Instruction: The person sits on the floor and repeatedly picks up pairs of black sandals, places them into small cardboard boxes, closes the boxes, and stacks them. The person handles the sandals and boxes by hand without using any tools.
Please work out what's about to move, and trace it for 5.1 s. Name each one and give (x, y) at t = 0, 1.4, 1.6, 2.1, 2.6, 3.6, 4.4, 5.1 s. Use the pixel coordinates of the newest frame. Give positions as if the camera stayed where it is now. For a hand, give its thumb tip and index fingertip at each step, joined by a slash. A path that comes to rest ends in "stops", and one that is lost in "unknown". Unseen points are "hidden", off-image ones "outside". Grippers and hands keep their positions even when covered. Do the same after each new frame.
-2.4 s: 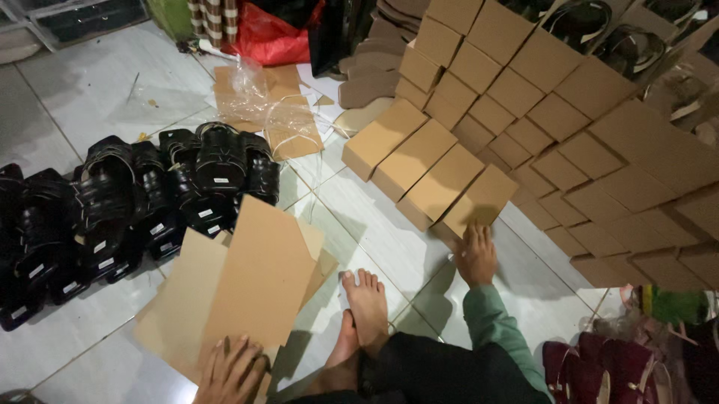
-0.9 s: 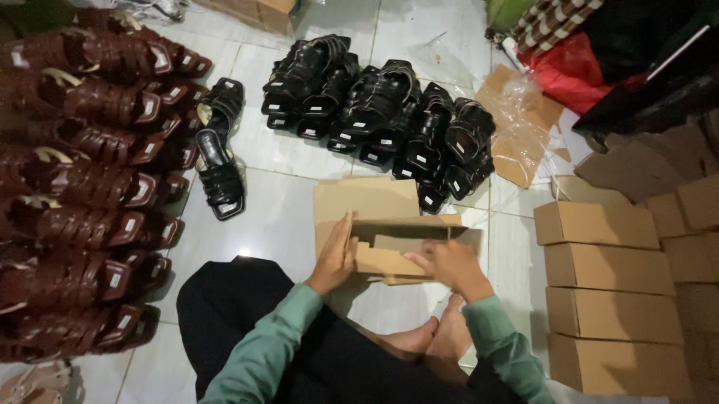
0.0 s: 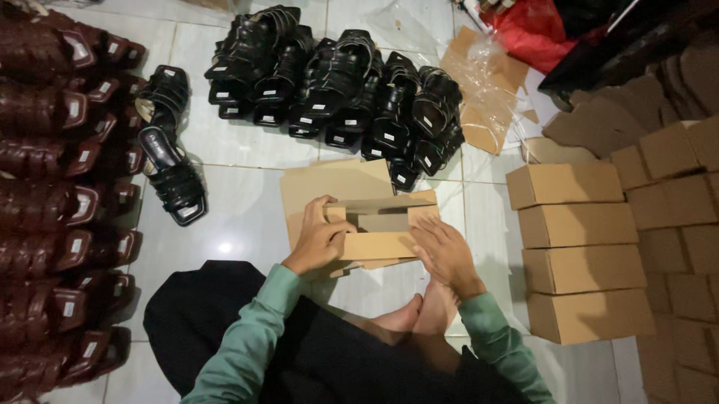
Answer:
folding cardboard shoe box: (382, 230) (362, 226) (358, 224) (374, 205) stops
black strappy sandal: (173, 176) (173, 176) (173, 176) (154, 152) (152, 117) (382, 241) (376, 219) hidden
black strappy sandal: (164, 99) (164, 99) (164, 99) (164, 99) (142, 59) (444, 274) (437, 266) (394, 228)
left hand: (340, 236)/(352, 232) (298, 185)/(302, 187) (283, 189)/(280, 187) (198, 184)/(141, 168) (188, 147)/(134, 132) (352, 219)/(362, 202) (364, 229)/(376, 220) (337, 225)/(367, 199)
right hand: (418, 248)/(415, 229) (404, 265)/(416, 248) (401, 264)/(408, 256) (397, 270)/(403, 250) (404, 259)/(408, 241) (464, 272)/(448, 245) (473, 280)/(465, 249) (434, 251)/(418, 235)

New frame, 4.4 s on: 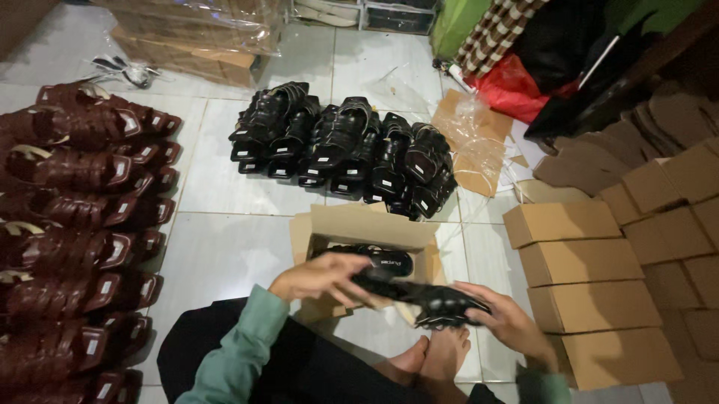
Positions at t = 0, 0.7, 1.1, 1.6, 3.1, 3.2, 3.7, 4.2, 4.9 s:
folding cardboard shoe box: (371, 241) (371, 241) (371, 241) (377, 255) (372, 256) (370, 257) (363, 259) (367, 266) (368, 267)
black strappy sandal: (425, 300) (382, 265) (373, 262) (373, 266) (365, 265) (365, 266) (356, 267) hidden hidden
left hand: (356, 269)/(369, 261) (332, 267)/(359, 241) (327, 278)/(348, 247) (333, 275)/(345, 256) (329, 283)/(332, 268) (329, 283)/(329, 264) (322, 282)/(312, 244) (328, 292)/(339, 276) (335, 295)/(347, 280)
right hand: (467, 315)/(457, 286) (424, 287)/(406, 271) (421, 280)/(413, 259) (416, 281)/(413, 273) (399, 286)/(400, 257) (393, 288)/(391, 257) (348, 218)/(336, 188) (383, 296)/(357, 278) (391, 297)/(369, 280)

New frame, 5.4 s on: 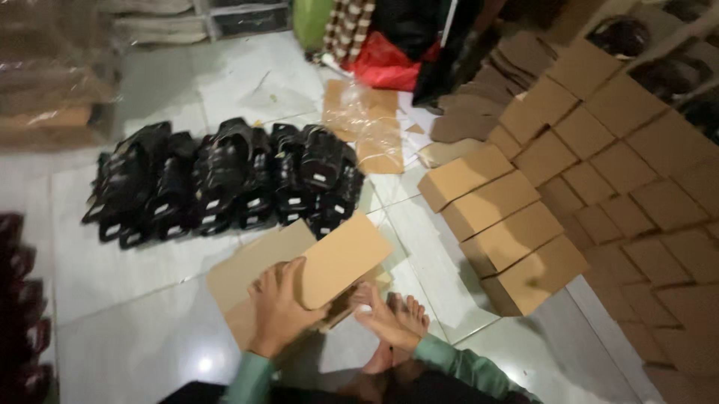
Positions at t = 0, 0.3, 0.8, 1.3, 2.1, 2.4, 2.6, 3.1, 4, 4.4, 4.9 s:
folding cardboard shoe box: (337, 260) (448, 201) (430, 183) stops
folding cardboard shoe box: hidden (301, 292) (301, 278) (294, 246) (271, 240) (253, 249) (258, 255) (216, 266) (216, 274) (199, 306) (269, 318)
left hand: (329, 305)/(303, 253) (373, 289)/(362, 247) (270, 355)/(292, 333) (271, 369)/(283, 341) (286, 339)/(289, 310) (296, 327)/(294, 306) (309, 319)/(308, 308) (244, 327)/(245, 320) (235, 332)/(240, 317) (179, 350)/(157, 358) (243, 354)/(220, 332)
right hand: (356, 314)/(360, 286) (436, 218)/(426, 216) (434, 218)/(439, 210) (338, 322)/(329, 329) (319, 296)/(304, 296) (311, 279)/(295, 267) (308, 269)/(296, 254) (264, 260)/(237, 244) (256, 263)/(228, 254) (274, 280)/(249, 281) (280, 306)/(279, 291)

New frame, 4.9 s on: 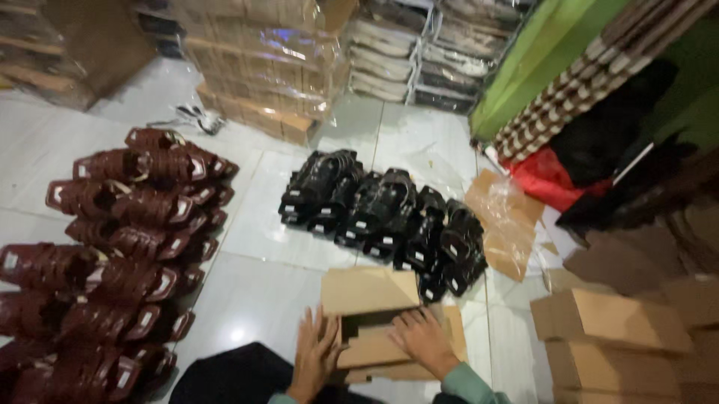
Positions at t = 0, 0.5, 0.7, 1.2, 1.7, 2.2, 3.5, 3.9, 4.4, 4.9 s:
folding cardboard shoe box: (382, 337) (377, 340) (381, 339) (372, 334) (374, 309) (378, 307) stops
black strappy sandal: (315, 183) (315, 183) (315, 183) (315, 183) (315, 183) (319, 172) (373, 321) (380, 323) hidden hidden
black strappy sandal: hidden hidden hidden hidden hidden (341, 152) (481, 338) (452, 343) (383, 320) (379, 320)
left hand: (342, 350)/(339, 321) (340, 343)/(348, 335) (346, 341)/(338, 320) (307, 306)/(312, 291) (319, 258)/(319, 262) (300, 184)/(299, 179) (346, 329)/(331, 299) (354, 324)/(349, 290) (337, 337)/(346, 320) (333, 331)/(334, 313)
right hand: (391, 333)/(396, 320) (405, 352)/(403, 335) (415, 328)/(413, 319) (418, 320)/(428, 311) (410, 350)/(410, 326) (415, 346)/(418, 333) (520, 350)/(506, 330) (485, 345)/(472, 330) (433, 328)/(416, 313) (433, 320)/(423, 303)

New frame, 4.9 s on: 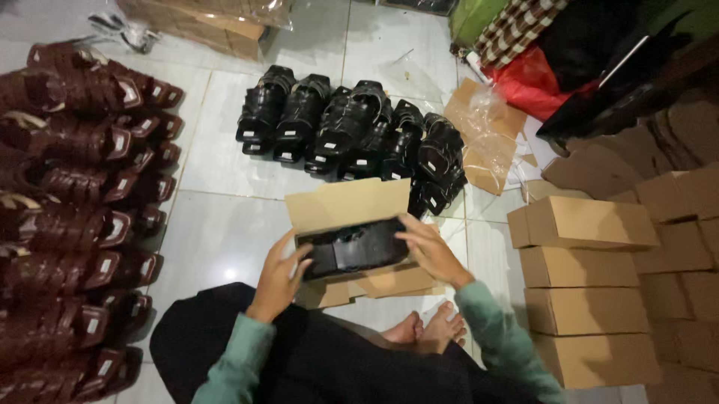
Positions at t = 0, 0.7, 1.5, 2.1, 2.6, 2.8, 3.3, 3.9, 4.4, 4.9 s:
folding cardboard shoe box: (351, 232) (373, 244) (366, 243) (371, 255) (374, 249) (375, 252) (374, 252) (456, 270) (641, 306) (617, 282)
folding cardboard shoe box: hidden hidden hidden hidden hidden hidden hidden (372, 258) (387, 261) (387, 258)
black strappy sandal: (353, 248) (370, 260) (364, 253) hidden hidden hidden hidden hidden hidden hidden
left hand: (306, 263)/(305, 246) (335, 290)/(319, 234) (328, 275)/(310, 232) (335, 289)/(350, 269) (344, 283)/(354, 269) (340, 286)/(355, 273) (343, 283)/(357, 269) (424, 310)/(426, 252) (380, 301)/(398, 278) (358, 281)/(379, 269)
right hand: (408, 243)/(397, 228) (413, 280)/(415, 241) (352, 212)/(348, 180) (395, 286)/(372, 265) (399, 286)/(379, 267) (414, 289)/(387, 274) (400, 285)/(387, 275) (432, 307)/(445, 290) (640, 333)/(626, 321) (625, 293)/(629, 302)

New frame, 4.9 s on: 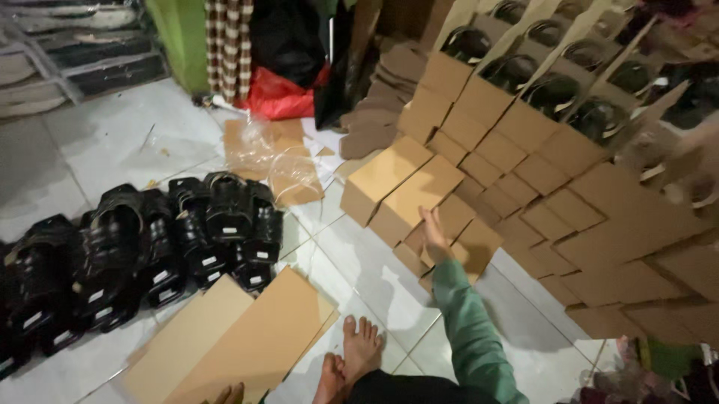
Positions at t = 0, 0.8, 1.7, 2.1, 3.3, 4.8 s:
folding cardboard shoe box: (256, 342) (247, 354) (244, 360) (229, 374) (179, 386) (157, 384)
black strappy sandal: (43, 275) (43, 275) (43, 275) (43, 275) (43, 275) (230, 374)
left hand: (245, 390)/(254, 361) (222, 395)/(212, 367) (218, 399)/(221, 387) outside/(170, 400) outside/(75, 379) outside/(153, 403)
right hand: (426, 204)/(437, 203) (272, 369)/(287, 345) (288, 352)/(275, 338) (270, 339)/(264, 339) (266, 369)/(253, 351) (312, 293)/(302, 298)

